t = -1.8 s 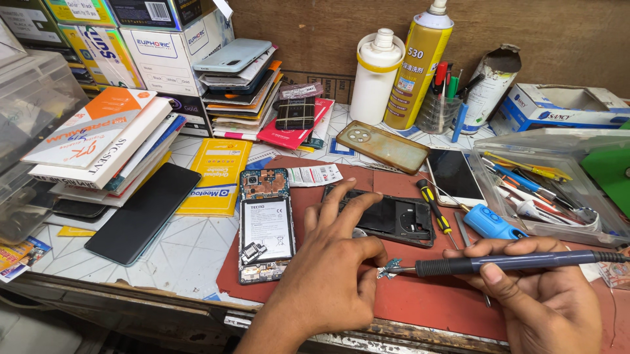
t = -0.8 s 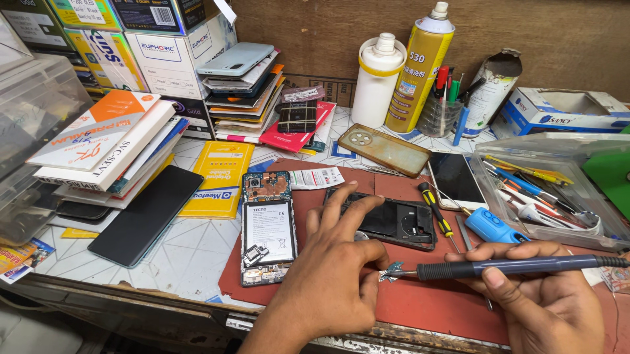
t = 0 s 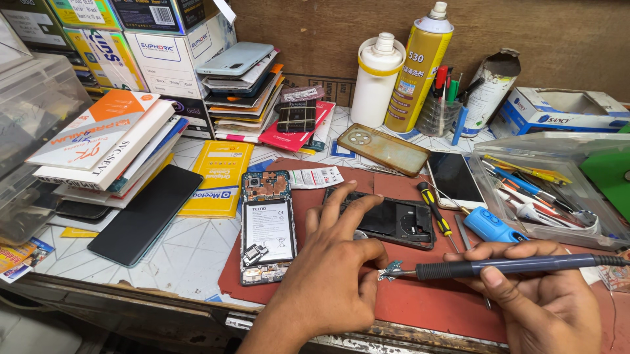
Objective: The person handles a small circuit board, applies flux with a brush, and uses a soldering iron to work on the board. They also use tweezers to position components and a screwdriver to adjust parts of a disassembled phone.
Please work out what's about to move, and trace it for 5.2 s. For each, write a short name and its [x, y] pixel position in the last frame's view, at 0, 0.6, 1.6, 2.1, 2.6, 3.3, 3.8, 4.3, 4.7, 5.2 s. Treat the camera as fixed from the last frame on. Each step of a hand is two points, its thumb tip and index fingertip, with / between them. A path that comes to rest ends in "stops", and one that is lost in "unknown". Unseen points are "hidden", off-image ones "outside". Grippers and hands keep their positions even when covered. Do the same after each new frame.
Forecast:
dark blue soldering iron: [504, 266] [501, 265] [499, 248] stops
left hand: [366, 285]/[377, 273] [366, 284]/[377, 271] [365, 281]/[370, 257] [364, 280]/[370, 260] [365, 280]/[370, 259] [366, 278]/[371, 261] [366, 281]/[371, 260] [364, 280]/[370, 261] [364, 280]/[372, 263] [367, 279]/[374, 270]
right hand: [491, 274]/[513, 256] [489, 272]/[507, 255] [494, 260]/[508, 238] [488, 260]/[501, 239] stops

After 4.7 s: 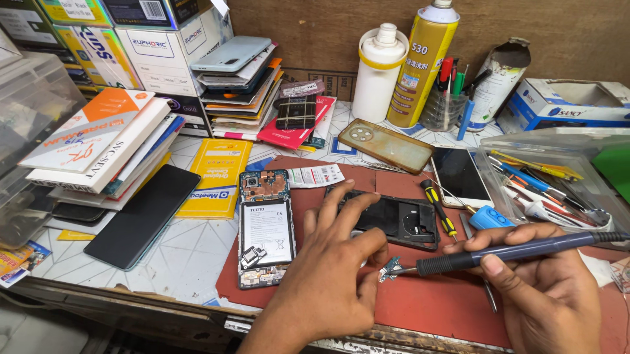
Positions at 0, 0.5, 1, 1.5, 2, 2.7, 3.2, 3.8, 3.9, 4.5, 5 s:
right hand: [492, 263]/[508, 242] [493, 261]/[511, 239] [493, 263]/[509, 240] [492, 262]/[511, 239] [492, 263]/[511, 240] [492, 262]/[511, 239] [492, 263]/[509, 240] [492, 265]/[509, 242] [493, 264]/[509, 242] [491, 263]/[506, 241] [505, 253]/[514, 236]

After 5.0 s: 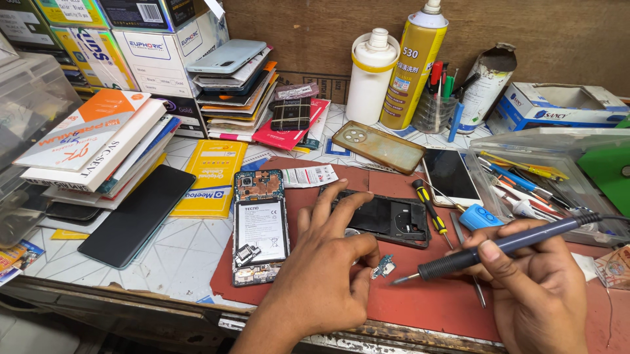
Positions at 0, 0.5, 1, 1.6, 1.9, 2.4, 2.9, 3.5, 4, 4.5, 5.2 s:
dark blue soldering iron: [498, 247] [507, 248] [513, 248] [496, 245] [490, 247] [489, 249] [489, 248] [489, 248] [489, 249] [490, 248] [522, 250]
right hand: [492, 249]/[501, 233] [514, 238]/[512, 232] [522, 236]/[513, 234] [490, 249]/[500, 230] [482, 251]/[494, 230] [481, 253]/[493, 234] [481, 254]/[494, 233] [481, 254]/[494, 235] [482, 255]/[495, 236] [482, 255]/[496, 236] [512, 254]/[530, 238]

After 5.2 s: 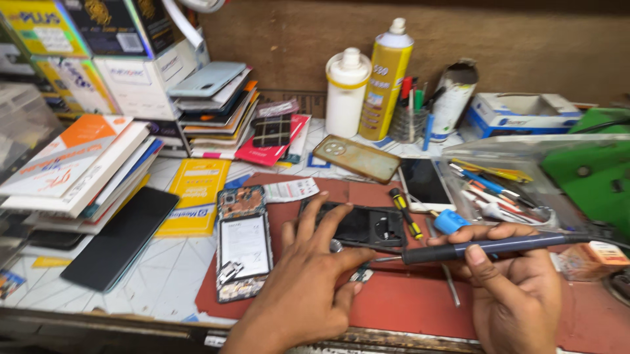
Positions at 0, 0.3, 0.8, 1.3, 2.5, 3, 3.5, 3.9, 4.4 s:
dark blue soldering iron: [484, 248] [534, 265] outside outside outside outside outside outside outside
left hand: [347, 291]/[365, 261] [359, 299]/[369, 273] [405, 275]/[411, 267] [514, 270]/[526, 263] [531, 271]/[520, 263] [508, 264]/[503, 256] [504, 263]/[492, 254] [505, 263]/[495, 255] [495, 265]/[488, 255]
right hand: [476, 252]/[490, 236] [520, 266]/[545, 248] outside outside outside outside outside outside outside

